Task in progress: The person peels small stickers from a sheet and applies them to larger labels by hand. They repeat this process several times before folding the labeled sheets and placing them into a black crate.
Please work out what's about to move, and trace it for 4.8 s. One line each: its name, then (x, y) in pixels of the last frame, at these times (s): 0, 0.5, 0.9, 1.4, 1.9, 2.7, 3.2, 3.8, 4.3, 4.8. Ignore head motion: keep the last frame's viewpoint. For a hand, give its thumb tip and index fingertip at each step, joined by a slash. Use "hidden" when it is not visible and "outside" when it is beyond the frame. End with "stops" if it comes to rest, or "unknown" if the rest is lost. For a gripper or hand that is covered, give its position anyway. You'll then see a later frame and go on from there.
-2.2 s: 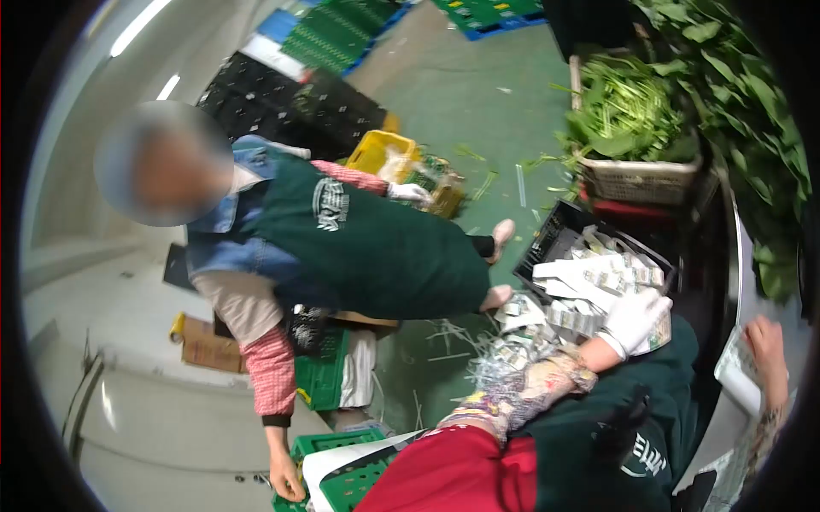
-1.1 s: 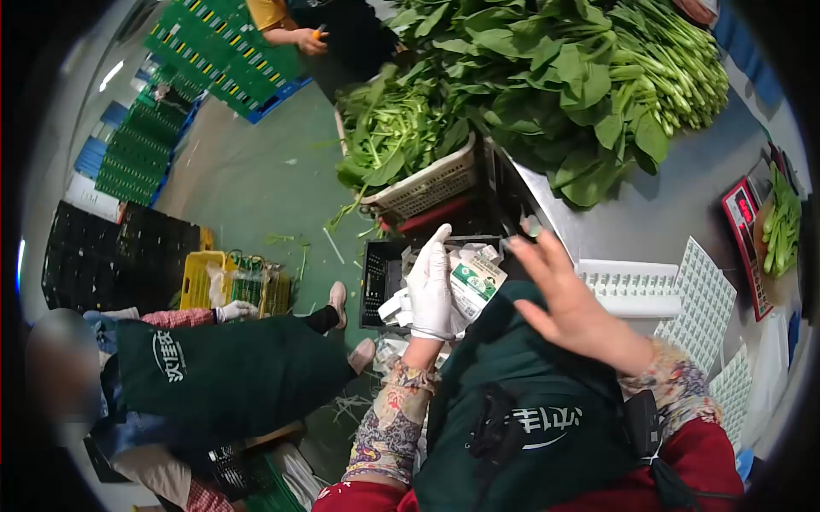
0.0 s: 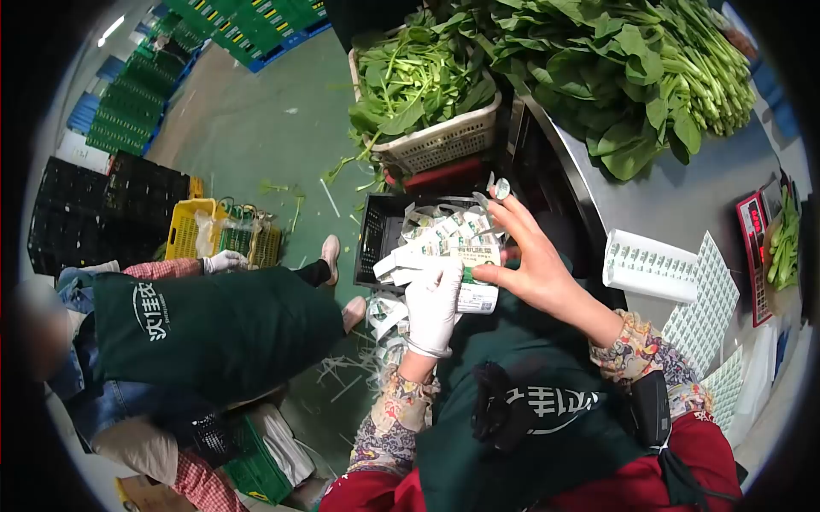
long strip of green and white product labels: (471, 275) (471, 282) (487, 272) (473, 273) (487, 256) (498, 257) (484, 268) (463, 271) (486, 309) (458, 321)
curled white sheet of small oval stickers: (651, 266) (651, 266) (651, 266) (651, 266) (651, 266) (651, 266) (651, 266) (638, 268) (563, 258) (545, 268)
left hand: (456, 261)/(465, 255) (452, 262)/(465, 263) (472, 284)/(473, 279) (453, 259)/(462, 255) (457, 277)/(476, 274) (485, 299)/(489, 292) (461, 276)/(472, 273) (444, 228)/(430, 210) (489, 242)/(488, 232) (462, 248)/(460, 231)
right hand: (483, 271)/(488, 204) (481, 290)/(473, 224) (515, 221)/(532, 163) (490, 284)/(489, 223) (504, 229)/(514, 187) (518, 215)/(526, 187) (486, 276)/(495, 287) (636, 240)/(641, 233) (624, 212)/(634, 184) (604, 247)/(593, 217)

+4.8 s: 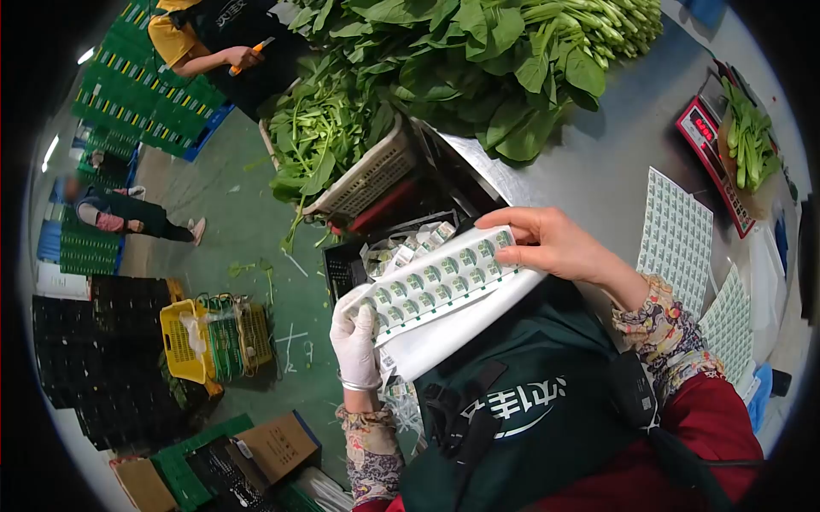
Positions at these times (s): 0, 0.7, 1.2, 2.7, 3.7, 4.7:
long strip of green and white product labels: (388, 369) (415, 278) (451, 273) (410, 306) (395, 309) (408, 289)
curled white sheet of small oval stickers: (448, 297) (533, 276) (582, 263) (582, 219) stops
left hand: (368, 304)/(364, 287) (452, 253)/(459, 257) (521, 218)/(521, 231) (390, 306)/(398, 292) (377, 303)/(396, 297) (408, 312)/(420, 302)
right hand: (501, 255)/(482, 227) (590, 209)/(580, 189) (604, 214)/(603, 205) (420, 293)/(400, 237) (405, 312)/(399, 275) (414, 286)/(413, 236)

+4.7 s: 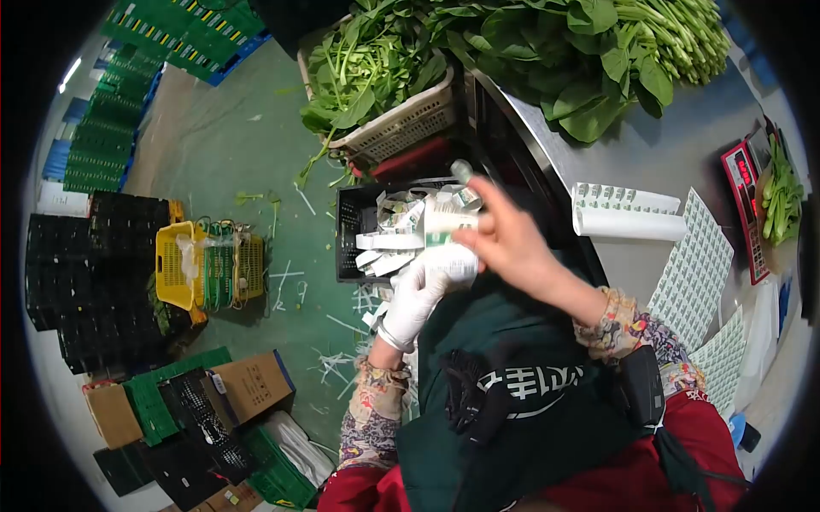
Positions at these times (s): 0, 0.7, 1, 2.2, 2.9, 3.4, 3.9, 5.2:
long strip of green and white product labels: (451, 238) (458, 259) (468, 259) (515, 220) (537, 219) (440, 264) (436, 278) (443, 251)
left hand: (445, 263)/(457, 256) (435, 248)/(450, 249) (453, 231)/(453, 233) (588, 200)/(583, 201) (534, 170)/(531, 155) (418, 273)/(429, 273) (413, 260)/(427, 263) (440, 274)/(448, 266)
right hand: (461, 235)/(468, 184) (507, 249)/(525, 244) (593, 198)/(591, 172) (660, 148)/(658, 148) (614, 223)/(616, 148) (479, 208)/(449, 176) (442, 278)/(416, 229) (465, 216)/(475, 162)

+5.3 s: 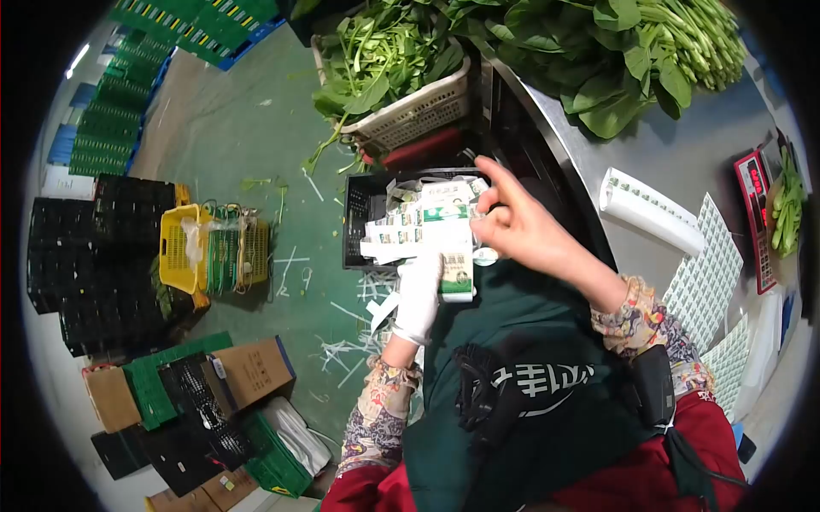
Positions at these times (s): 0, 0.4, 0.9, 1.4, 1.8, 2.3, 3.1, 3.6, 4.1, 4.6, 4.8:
long strip of green and white product labels: (451, 253) (457, 258) (455, 233) (453, 233) (455, 212) (472, 214) (436, 226) (365, 194) (460, 212) stops
curled white sheet of small oval stickers: (651, 212) (651, 212) (651, 212) (651, 212) (651, 212) (651, 212) (651, 212) (633, 207) (554, 254) (543, 229) (587, 259)
left hand: (438, 255)/(453, 251) (438, 241)/(456, 234) (439, 254)/(447, 248) (427, 230)/(425, 220) (454, 228)/(442, 212) (460, 249)/(458, 237) (432, 227)/(436, 217) (350, 153)/(360, 168) (492, 207)/(494, 197) (458, 218)/(454, 190) (477, 240)/(475, 229)
right hand: (473, 230)/(481, 167) (466, 280)/(442, 204) (472, 206)/(487, 144) (462, 231)/(479, 184) (471, 231)/(482, 173) (491, 178)/(515, 126) (542, 211)/(547, 206) (647, 188)/(648, 177) (594, 185)/(601, 158) (630, 208)/(614, 183) (695, 234)/(688, 236)

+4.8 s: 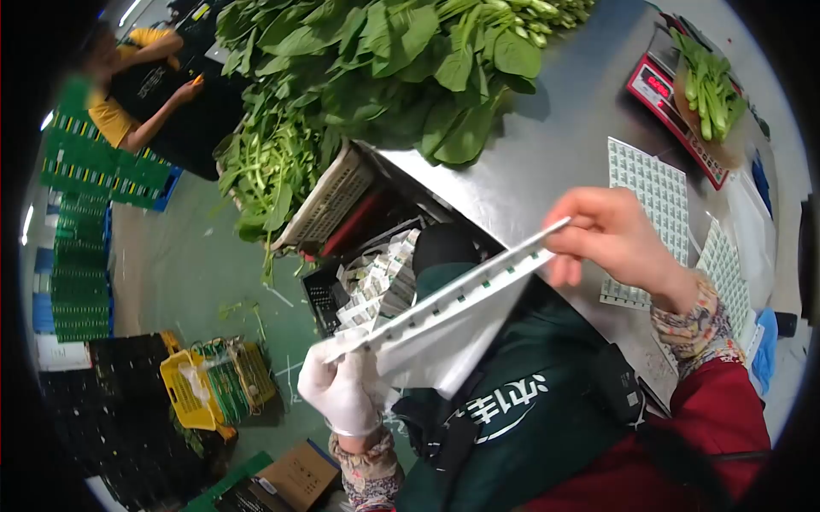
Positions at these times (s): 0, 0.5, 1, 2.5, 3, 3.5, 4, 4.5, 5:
long strip of green and white product labels: (378, 294) (378, 294) (378, 294) (420, 274) (383, 317) (386, 335) (363, 318) (285, 262) (201, 240)
curled white sheet of small oval stickers: (448, 317) (530, 253) (533, 237) (523, 233) stops
left hand: (349, 344)/(347, 335) (452, 221)/(456, 222) (458, 207)/(461, 206) (371, 229)/(385, 211) (295, 338)/(282, 308) (344, 348)/(352, 338) (344, 357)/(313, 340) (305, 375)/(296, 368) (177, 466)/(175, 455)
right hand: (553, 236)/(550, 240) (581, 165)/(570, 140) (548, 199)/(546, 184) (542, 154)/(514, 161) (385, 310)/(342, 287) (367, 355)/(335, 319) (327, 341)/(293, 279) (194, 340)/(131, 228) (181, 77)/outside

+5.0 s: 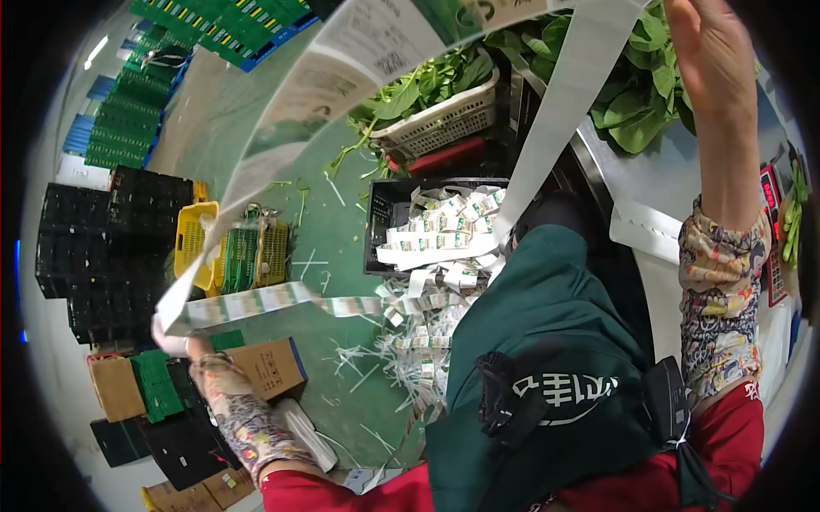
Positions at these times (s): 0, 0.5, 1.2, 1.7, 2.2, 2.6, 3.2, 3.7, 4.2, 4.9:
long strip of green and white product labels: (346, 70) (481, 184) (463, 276) (473, 247) (474, 281) (478, 243) (480, 249) (475, 257) (480, 271) (507, 291)
curled white sheet of small oval stickers: (646, 232) (646, 232) (646, 232) (646, 232) (646, 232) (646, 232) (646, 232) (646, 232) (655, 232) (571, 249)
left hand: (157, 312)/(161, 300) (381, 401)/(378, 400) (435, 262)/(450, 259) (469, 266)/(471, 246) (450, 264)/(457, 265) (484, 285)/(483, 261) (476, 277)/(474, 255) (459, 271)/(465, 262) (448, 252)/(449, 261) (524, 239)/(523, 238)

